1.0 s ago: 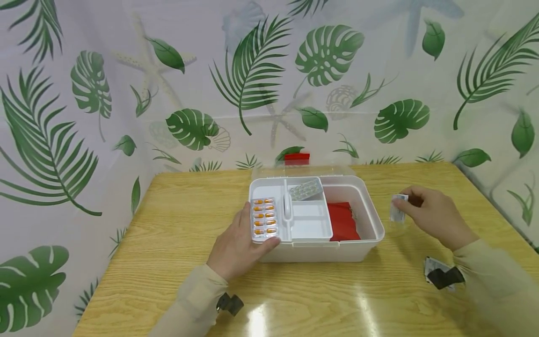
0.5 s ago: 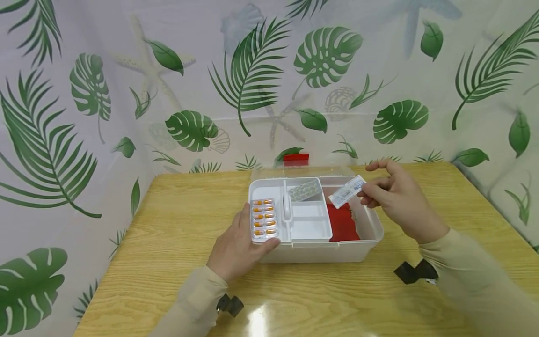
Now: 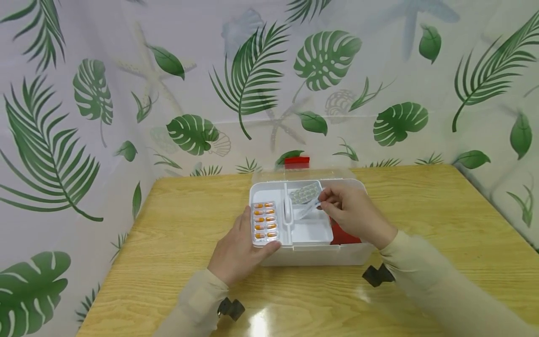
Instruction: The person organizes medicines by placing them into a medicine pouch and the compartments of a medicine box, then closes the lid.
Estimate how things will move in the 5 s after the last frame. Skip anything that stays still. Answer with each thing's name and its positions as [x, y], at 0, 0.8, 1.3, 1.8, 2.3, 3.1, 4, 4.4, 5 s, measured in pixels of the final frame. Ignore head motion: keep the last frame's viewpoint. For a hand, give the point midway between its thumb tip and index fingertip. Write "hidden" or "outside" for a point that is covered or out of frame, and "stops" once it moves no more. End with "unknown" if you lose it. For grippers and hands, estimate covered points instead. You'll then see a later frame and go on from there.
red and white wipe packet: [439, 273] [439, 273] [439, 273] [439, 273] [439, 273] [408, 241] [408, 204] [366, 195] [306, 229]
red and white wipe packet: [438, 279] [438, 279] [438, 279] [438, 279] [436, 278] [403, 251] stops
right hand: [324, 202] [320, 211] [352, 203] [423, 250] [428, 261] [398, 233] [405, 195] [371, 188] [313, 217]

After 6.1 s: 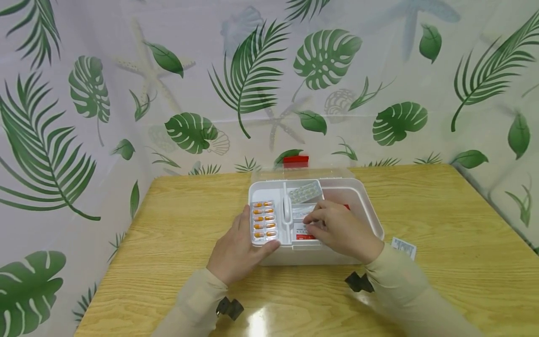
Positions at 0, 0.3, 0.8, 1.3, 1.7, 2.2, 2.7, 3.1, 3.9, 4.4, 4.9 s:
red and white wipe packet: [404, 248] [404, 248] [404, 248] [404, 248] [402, 249] [401, 247] [405, 224] [394, 196] [315, 220] [310, 228] [305, 231]
right hand: [309, 223] [308, 233] [316, 223] [397, 214] [397, 244] [398, 243] [402, 218] [394, 195] [325, 210] [318, 218] [316, 221]

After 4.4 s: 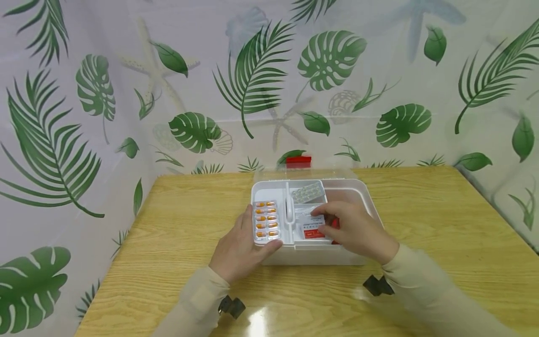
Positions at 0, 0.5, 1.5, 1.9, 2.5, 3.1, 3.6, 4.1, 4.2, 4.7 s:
red and white wipe packet: [314, 227] [309, 230] [319, 238] stops
white medicine box with clear lid: [318, 222] [318, 222] [318, 222] [316, 222] [314, 228] [311, 235] stops
left hand: [274, 217] [274, 217] [257, 196] [260, 193] [261, 200] [257, 196] stops
right hand: [321, 219] [318, 222] [376, 185] [363, 190] [356, 196] [355, 197] [354, 196] [357, 191] [358, 190] [361, 187]

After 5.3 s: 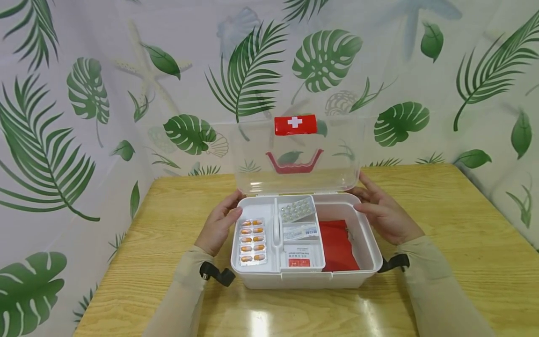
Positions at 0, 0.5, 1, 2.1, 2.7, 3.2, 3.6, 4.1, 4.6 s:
white medicine box with clear lid: [305, 240] [301, 240] [301, 238] [297, 225] [294, 206] stops
left hand: [253, 196] [246, 192] [240, 190] [244, 191] [247, 191] [245, 199] [245, 195] [245, 200] [244, 213]
right hand: [355, 184] [355, 185] [358, 180] [360, 178] [356, 178] [353, 187] [313, 209] [315, 215] [312, 227]

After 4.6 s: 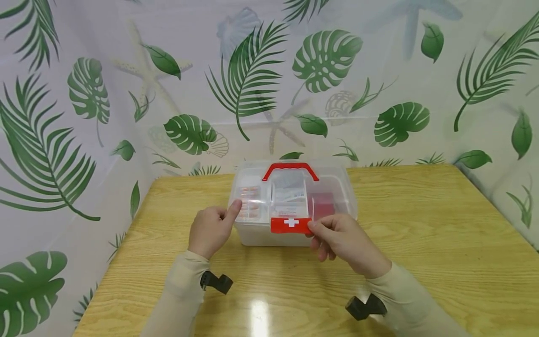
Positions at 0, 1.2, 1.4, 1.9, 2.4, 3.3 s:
left hand: [244, 213] [256, 192] [260, 195] [265, 198] [278, 209] [278, 207]
right hand: [312, 228] [345, 189] [337, 192] [333, 196] [316, 211] [316, 209]

